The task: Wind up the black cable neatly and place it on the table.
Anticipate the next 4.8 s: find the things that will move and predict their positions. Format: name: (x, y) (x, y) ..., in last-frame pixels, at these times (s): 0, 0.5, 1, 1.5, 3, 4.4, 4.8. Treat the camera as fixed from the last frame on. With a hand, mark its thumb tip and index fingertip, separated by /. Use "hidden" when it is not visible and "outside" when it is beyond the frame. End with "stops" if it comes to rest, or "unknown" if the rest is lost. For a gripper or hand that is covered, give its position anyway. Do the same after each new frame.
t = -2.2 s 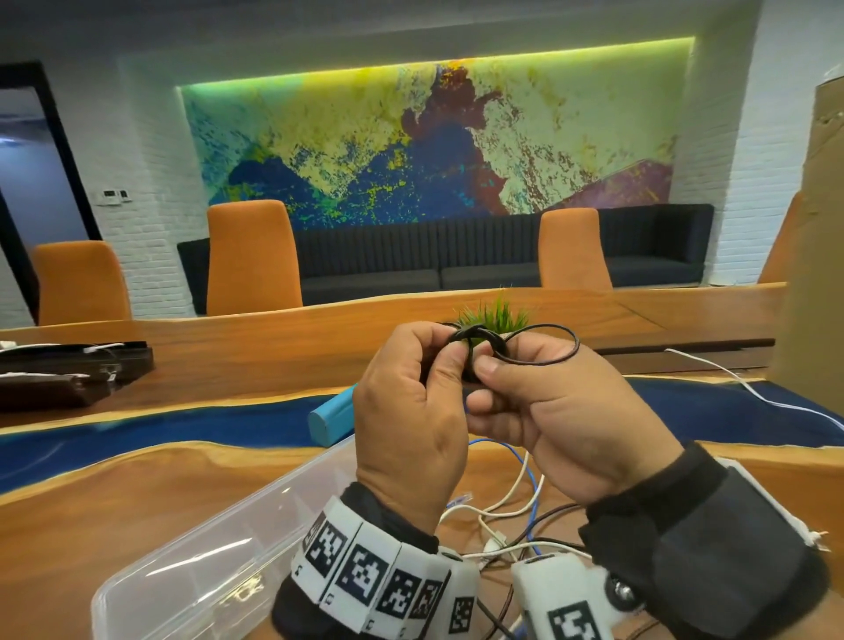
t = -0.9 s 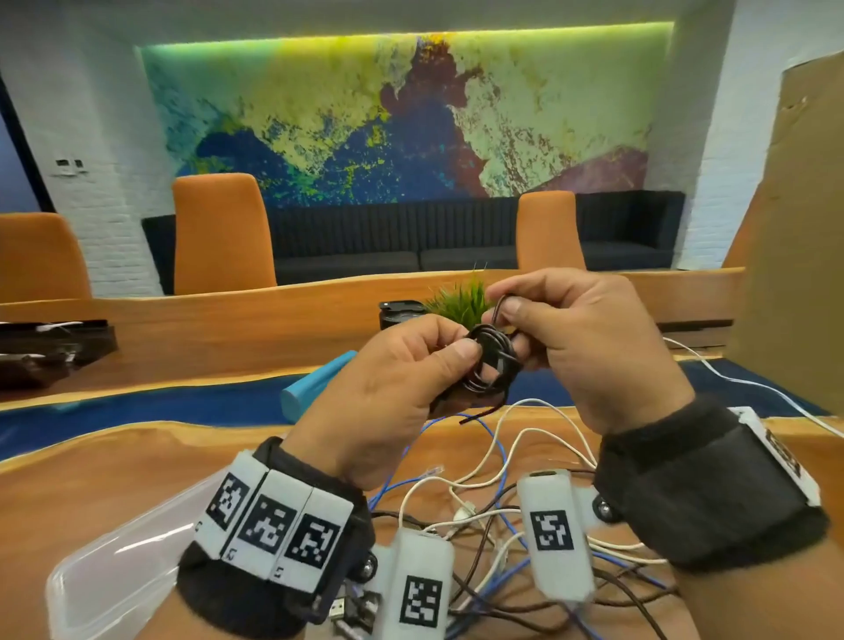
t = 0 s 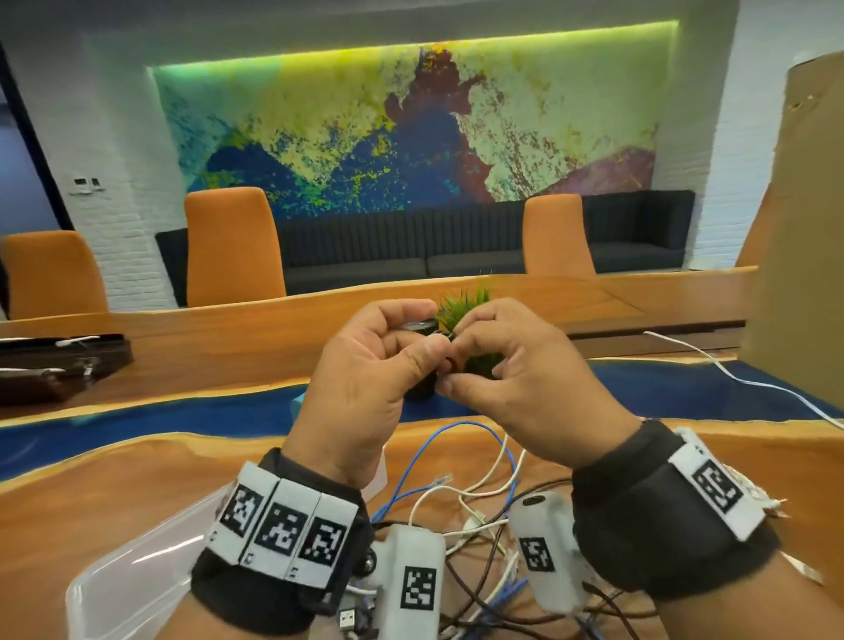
black USB cable: (446, 359) (464, 403) (463, 365) (462, 359) (478, 409) (464, 370) (453, 350)
left hand: (442, 343)/(438, 308) (461, 385)/(461, 379) (445, 347)/(450, 338) (447, 342)/(446, 333) (472, 391)/(481, 367) (446, 357)/(442, 345) (435, 336)/(432, 327)
right hand: (439, 383)/(447, 368) (495, 310)/(485, 334) (500, 316)/(485, 313) (480, 334)/(458, 336) (516, 293)/(497, 295) (467, 349)/(456, 346) (468, 335)/(444, 352)

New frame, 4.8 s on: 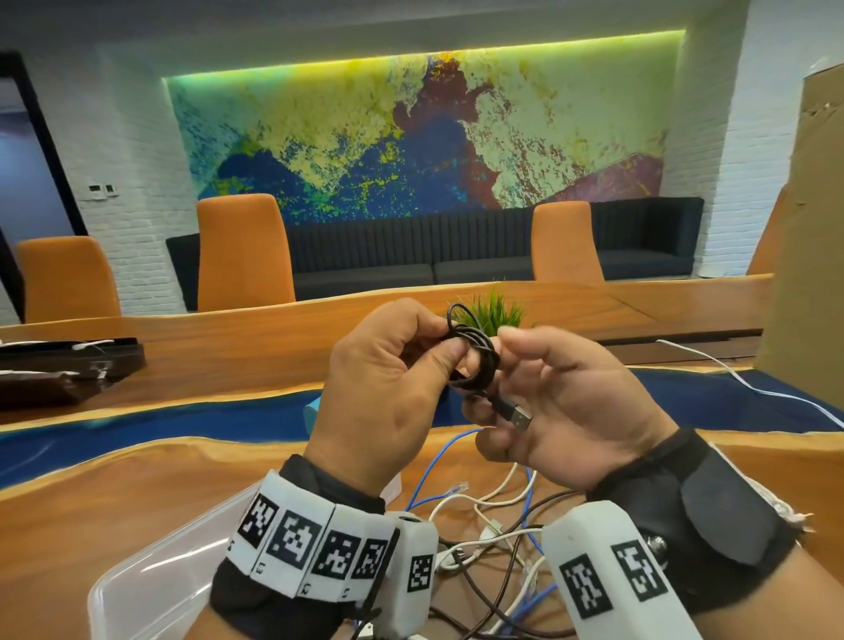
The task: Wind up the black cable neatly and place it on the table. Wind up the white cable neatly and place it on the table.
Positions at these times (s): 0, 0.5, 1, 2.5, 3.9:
black USB cable: (473, 358) (441, 350) (497, 408) (491, 380) (795, 568)
left hand: (457, 343)/(454, 334) (427, 335)/(424, 335) (497, 393)/(499, 385) (477, 367)/(489, 372) (464, 536)/(468, 530)
right hand: (492, 343)/(468, 360) (486, 355)/(476, 377) (516, 325)/(501, 328) (500, 327)/(500, 372) (788, 499)/(810, 503)

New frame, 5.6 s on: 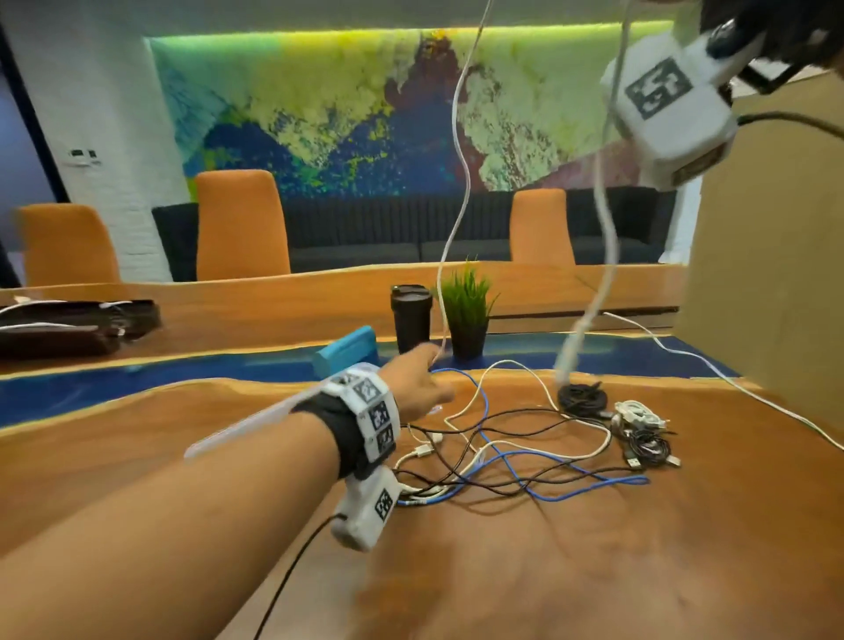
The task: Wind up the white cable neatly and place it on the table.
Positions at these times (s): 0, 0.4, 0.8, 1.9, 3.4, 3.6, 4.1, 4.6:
white USB cable: hidden hidden (490, 252) (435, 295) (440, 294) (416, 272) (436, 304) (417, 290)

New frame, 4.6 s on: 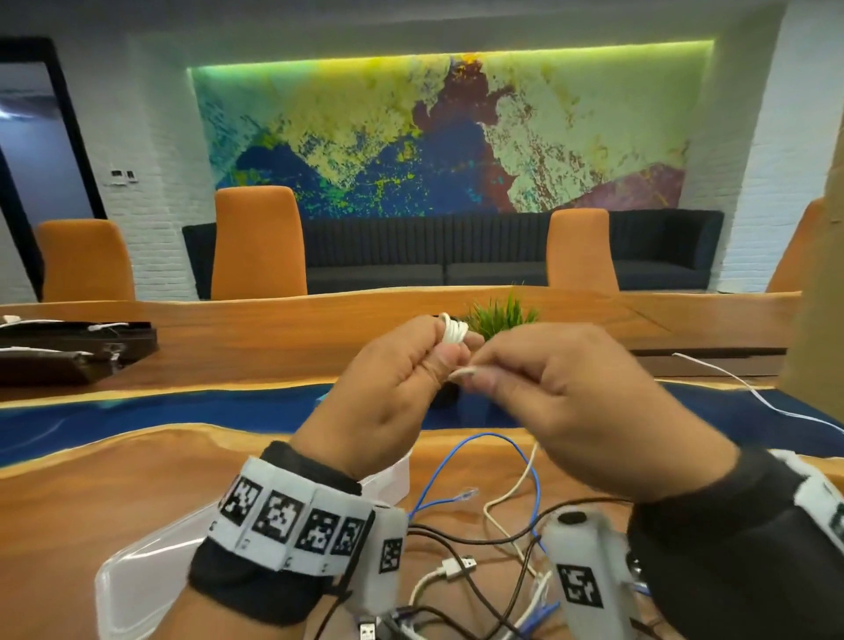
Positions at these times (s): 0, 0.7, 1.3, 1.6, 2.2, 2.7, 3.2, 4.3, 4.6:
white USB cable: (454, 337) (503, 393) (478, 372) (406, 340) (466, 358) (476, 352) (492, 347) (414, 348) (412, 332)
left hand: (457, 346)/(479, 363) (481, 336)/(478, 352) (463, 349)/(465, 351) (381, 322)/(384, 321) (432, 334)/(440, 333) (454, 338)/(455, 325) (461, 329)/(465, 332) (399, 338)/(397, 346) (391, 334)/(396, 332)
right hand: (472, 369)/(470, 392) (497, 347)/(474, 342) (497, 339)/(473, 332) (536, 343)/(525, 357) (564, 295)/(539, 294) (498, 328)/(464, 326) (476, 357)/(477, 327) (620, 276)/(594, 272) (590, 315)/(579, 319)

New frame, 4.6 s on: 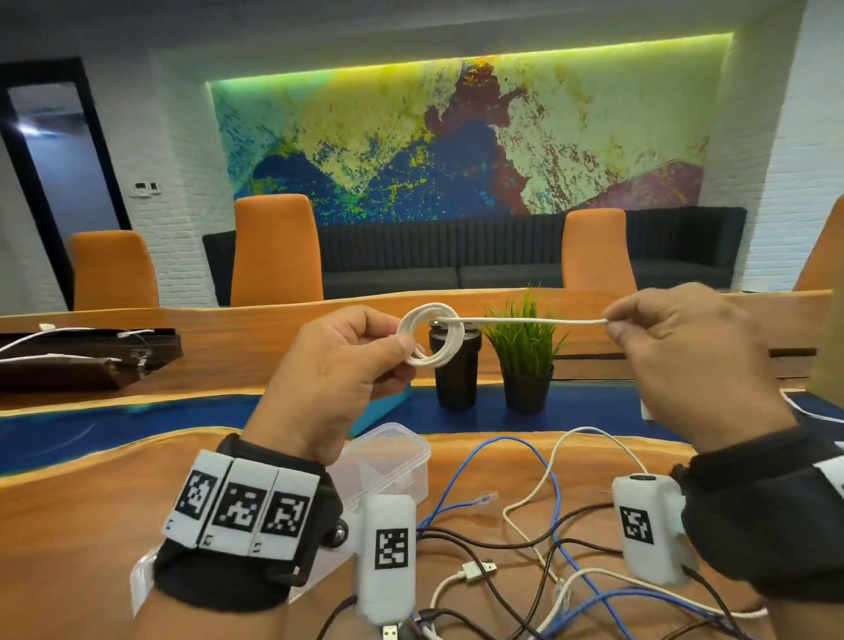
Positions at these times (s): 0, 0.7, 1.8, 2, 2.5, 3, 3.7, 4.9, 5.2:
white USB cable: (431, 335) (502, 340) (504, 375) (484, 353) (471, 362) (506, 380) (508, 373) (501, 364) (493, 401)
left hand: (411, 338)/(416, 336) (475, 339)/(479, 336) (483, 346)/(488, 348) (463, 327)/(468, 329) (459, 335)/(457, 336) (493, 361)/(494, 354) (490, 356)/(489, 348) (480, 359)/(502, 330) (495, 366)/(511, 356)
right hand: (611, 317)/(599, 321) (527, 338)/(499, 337) (518, 346)/(507, 358) (514, 343)/(503, 354) (504, 345)/(497, 330) (503, 380)/(503, 386) (512, 362)/(501, 361) (523, 340)/(516, 351) (506, 359)/(494, 355)

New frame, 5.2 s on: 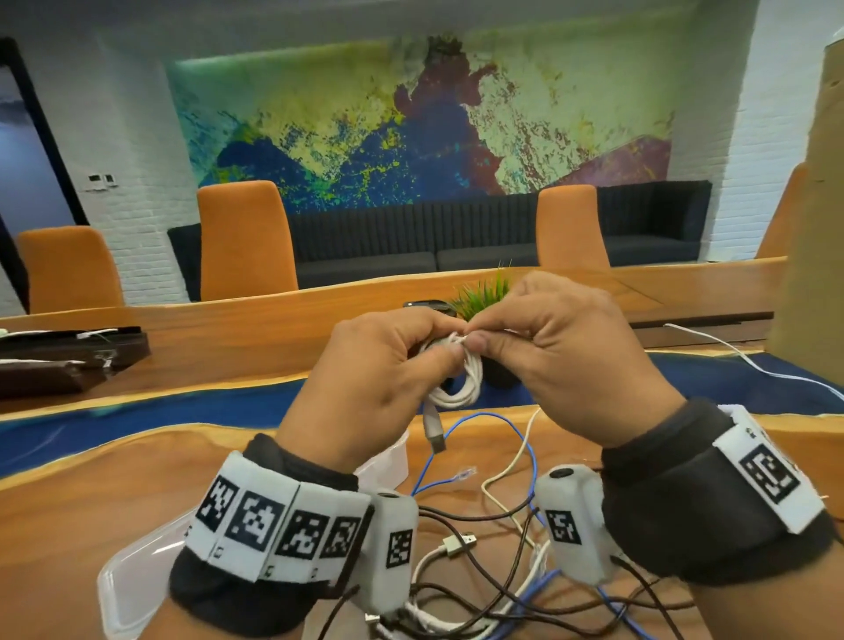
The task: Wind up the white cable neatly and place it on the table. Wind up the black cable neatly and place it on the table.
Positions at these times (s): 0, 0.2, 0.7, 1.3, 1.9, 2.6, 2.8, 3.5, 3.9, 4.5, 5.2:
white USB cable: (454, 373) (446, 358) (553, 370) outside outside outside outside outside outside hidden hidden
black USB cable: (492, 519) (492, 519) (492, 519) (492, 519) (492, 519) (526, 519) (519, 376) (579, 151) (484, 244) (438, 320) (491, 314)
left hand: (461, 341)/(477, 330) (440, 325)/(457, 331) (511, 329)/(522, 326) (550, 451)/(542, 450) (456, 516)/(445, 520) (491, 558)/(494, 552) (480, 412)/(479, 412) (399, 298)/(417, 310) (441, 251)/(453, 255) (376, 261)/(404, 278) (472, 329)/(499, 346)
right hand: (472, 334)/(460, 330) (471, 331)/(450, 332) (523, 341)/(522, 346) outside/(837, 517) (701, 504)/(702, 495) (589, 588)/(588, 576) (570, 424)/(581, 437) (659, 102)/(653, 109) (476, 316)/(477, 294) (451, 366)/(436, 365) (520, 257)/(539, 264)

